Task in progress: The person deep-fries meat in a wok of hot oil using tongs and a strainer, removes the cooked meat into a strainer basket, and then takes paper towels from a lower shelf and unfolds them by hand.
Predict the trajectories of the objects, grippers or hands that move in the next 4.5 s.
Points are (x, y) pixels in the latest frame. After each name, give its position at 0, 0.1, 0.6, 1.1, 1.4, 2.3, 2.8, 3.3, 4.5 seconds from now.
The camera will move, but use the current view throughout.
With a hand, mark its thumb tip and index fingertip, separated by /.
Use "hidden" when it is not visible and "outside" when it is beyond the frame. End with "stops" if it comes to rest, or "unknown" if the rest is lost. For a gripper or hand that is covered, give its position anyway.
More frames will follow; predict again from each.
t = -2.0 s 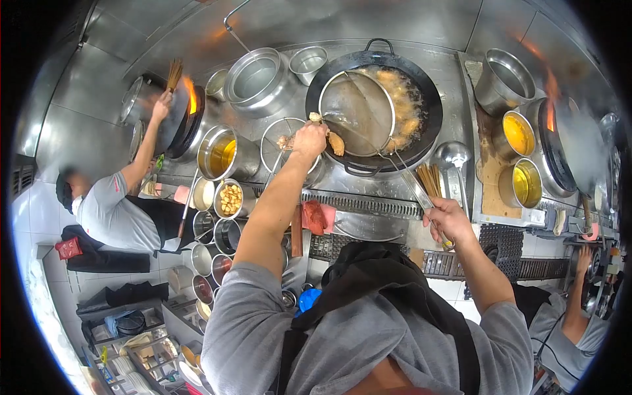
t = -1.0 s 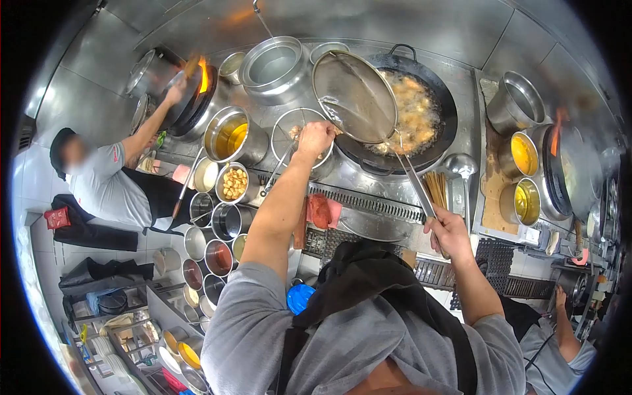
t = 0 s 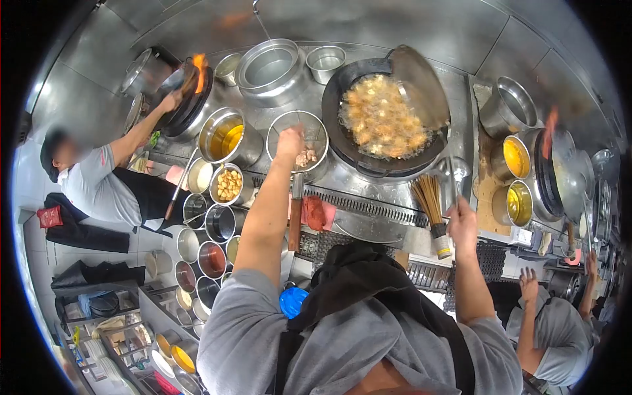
large mesh skimmer with metal handle: (421, 89) (443, 88) (395, 106) (404, 106) (403, 97) (398, 122) (378, 108) (389, 122) (389, 122)
metal tongs: (274, 168) (274, 168) (274, 168) (274, 168) (274, 168) (274, 168) (279, 168) (284, 173) (366, 190)
pale pink meat pieces: (306, 156) (306, 156) (306, 156) (306, 156) (306, 156) (306, 156) (306, 156) (306, 156) (287, 163)
left hand: (301, 134)/(302, 130) (295, 132)/(292, 131) (283, 250)/(285, 259) (300, 278)/(293, 278) (301, 270)/(300, 271) (264, 212)/(250, 200) (269, 195)/(262, 191) (271, 199)/(267, 194) (297, 225)/(305, 229)
right hand: (451, 209)/(450, 197) (461, 197)/(461, 186) (407, 181)/(405, 181) (433, 215)/(429, 213) (450, 220)/(450, 204) (450, 205)/(449, 188) (416, 195)/(416, 179) (376, 222)/(376, 207) (382, 239)/(382, 227)

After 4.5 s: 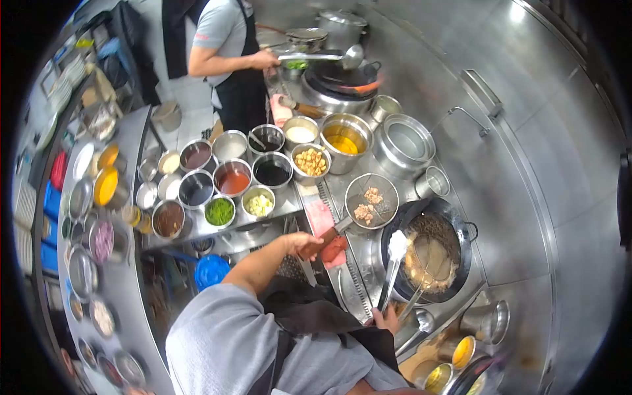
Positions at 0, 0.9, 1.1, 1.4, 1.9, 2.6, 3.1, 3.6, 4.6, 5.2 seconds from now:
mesh strainer with wooden handle: (371, 201) (164, 278) (119, 308) (63, 300) (41, 253) (59, 177) (262, 168) (367, 199) stops
metal tongs: (391, 275) (246, 250) (186, 276) (164, 288) (219, 281) (259, 265) (319, 276) (350, 300) (225, 244) (397, 145)
steel meat bowl: hidden (112, 372) (112, 372) (112, 372) (112, 372) (112, 372) (112, 372) (112, 372) (113, 373) (178, 299)
raw red meat slices: hidden (114, 373) (114, 373) (114, 373) (114, 373) (114, 373) (114, 373) (114, 373) (114, 374) (182, 293)
pale pink meat pieces: (368, 205) (157, 302) (117, 331) (63, 310) (45, 252) (64, 220) hidden hidden hidden hidden
left hand: (324, 242)/(321, 249) (189, 383)/(189, 370) outside/(171, 389) (113, 354)/(113, 344) (74, 283)/(75, 283) (85, 220)/(89, 208) (189, 274)/(196, 250) (305, 240)/(305, 233) (118, 381)/(116, 379) (167, 312)/(163, 310)
right hand: (375, 309)/(379, 304) (270, 301)/(268, 274) (219, 312)/(211, 285) (198, 323)/(190, 297) (236, 327)/(239, 303) (274, 317)/(278, 296) (312, 318)/(329, 301) (345, 335)/(360, 321) (247, 280)/(256, 260) (406, 166)/(418, 158)

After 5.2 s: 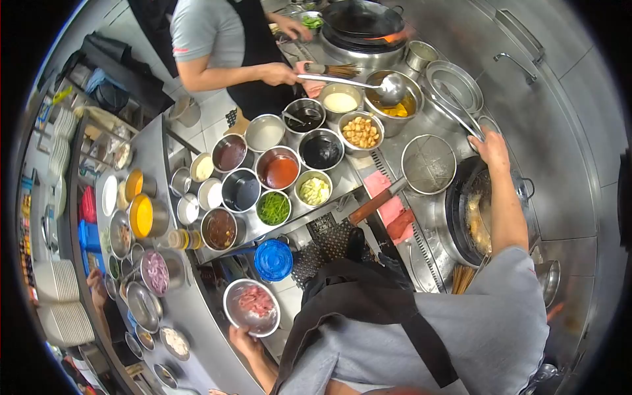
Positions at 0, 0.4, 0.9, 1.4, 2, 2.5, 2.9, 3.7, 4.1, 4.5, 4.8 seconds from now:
metal tongs: (455, 111) (402, 105) (447, 173) (448, 202) (520, 217) (515, 222) (507, 220) (528, 208) (544, 210) (494, 221) (514, 214)
steel meat bowl: (252, 307) (304, 225) (360, 143) (404, 146) (459, 178) (467, 176) (472, 182) (458, 166) (456, 164) (480, 179) (472, 178)
raw red meat slices: (255, 301) (308, 219) (359, 144) (398, 144) (454, 179) (463, 174) (472, 180) (455, 170) (453, 166) (476, 174) (471, 176)
left hand: (245, 328)/(241, 326) (284, 236)/(281, 238) (338, 151)/(331, 154) (380, 144)/(374, 144) (441, 173)/(435, 171) (451, 170)/(445, 169) (457, 172)/(451, 170) (442, 163)/(436, 161) (439, 160)/(434, 159) (461, 169)/(457, 168) (456, 171)/(451, 170)
right hand: (471, 137)/(480, 127) (425, 102)/(424, 103) (450, 197)/(459, 190) (462, 235)/(476, 219) (523, 246)/(528, 240) (521, 258)/(530, 248) (516, 257)/(522, 246) (528, 231)/(532, 231) (540, 239)/(546, 241) (502, 255)/(510, 247) (519, 247)/(522, 243)

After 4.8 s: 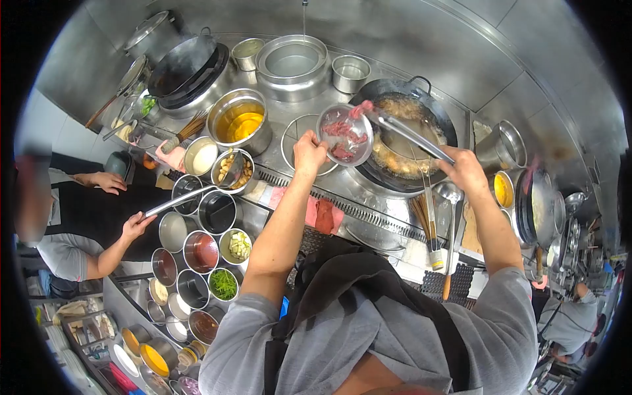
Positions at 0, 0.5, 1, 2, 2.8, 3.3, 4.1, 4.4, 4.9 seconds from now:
metal tongs: (411, 134) (437, 101) (392, 149) (411, 110) (391, 142) (392, 143) (432, 121) (452, 110) (437, 151)
steel meat bowl: (345, 135) (339, 131) (360, 134) (347, 113) (343, 111) (347, 109) (360, 82) (330, 98) (284, 148)
raw red meat slices: (342, 134) (338, 135) (350, 143) (348, 123) (338, 114) (341, 120) (411, 100) hidden hidden
left hand: (323, 143)/(317, 146) (321, 142)/(314, 146) (335, 139)/(326, 142) (328, 122)/(323, 126) (319, 125)/(311, 132) (323, 122)/(316, 126) (341, 94)/(336, 93) (311, 113)/(305, 118) (266, 170)/(261, 175)
right hand: (440, 161)/(442, 153) (452, 132)/(460, 127) (429, 174)/(431, 160) (433, 131)/(438, 126) (427, 173)/(427, 157) (425, 169)/(426, 156) (450, 145)/(454, 140) (461, 140)/(468, 139) (442, 199)/(452, 192)

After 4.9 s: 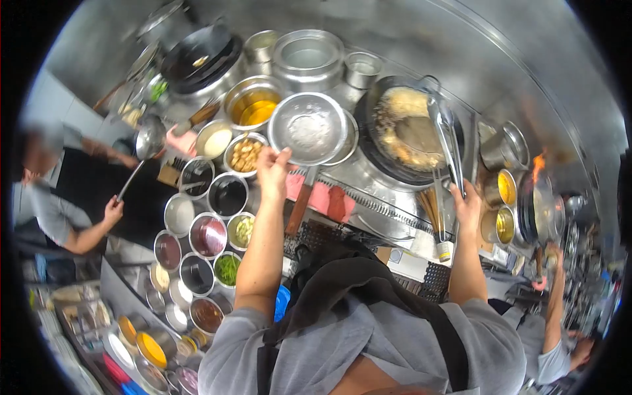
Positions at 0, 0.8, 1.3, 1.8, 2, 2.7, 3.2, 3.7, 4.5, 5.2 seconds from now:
metal tongs: (448, 141) hidden hidden (296, 100) (295, 62) (294, 55) (321, 136) (328, 264) hidden hidden
steel meat bowl: (307, 128) (286, 317) outside hidden hidden hidden hidden hidden hidden hidden
left hand: (288, 149)/(282, 154) (287, 337)/(289, 340) outside (278, 337)/(277, 337) (281, 334)/(281, 334) (277, 325)/(280, 329) (263, 327)/(263, 326) (311, 313)/(313, 304) (278, 239)/(284, 241) (284, 284)/(281, 286)
right hand: (453, 186)/(462, 181) (344, 179)/(358, 173) (326, 176)/(342, 177) (309, 126)/(327, 119) (310, 78)/(322, 76) (302, 73)/(311, 73) (325, 167)/(338, 166) (348, 301)/(353, 293) (376, 311)/(383, 305) (383, 304)/(388, 298)

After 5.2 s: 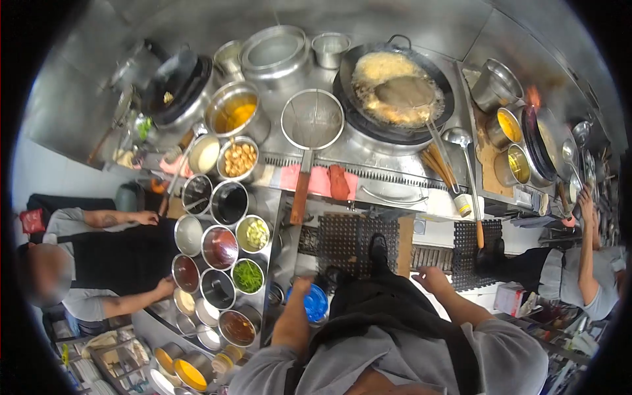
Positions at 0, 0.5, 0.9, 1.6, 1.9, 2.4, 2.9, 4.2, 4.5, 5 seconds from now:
left hand: (310, 281)/(309, 284) (310, 310)/(308, 308) (338, 287)/(334, 283) (333, 287)/(332, 284) (320, 300)/(323, 298) (306, 308)/(308, 305) (299, 318)/(299, 311) (300, 313)/(301, 311) (298, 294)/(299, 294) (314, 256)/(317, 259)
right hand: (414, 276)/(418, 269) (454, 177)/(458, 158) (479, 147)/(476, 132) (461, 172)/(461, 157) (448, 172)/(449, 159) (427, 175)/(428, 165) (429, 201)/(430, 189) (385, 272)/(390, 266) (437, 276)/(439, 274) (417, 243)/(418, 240)

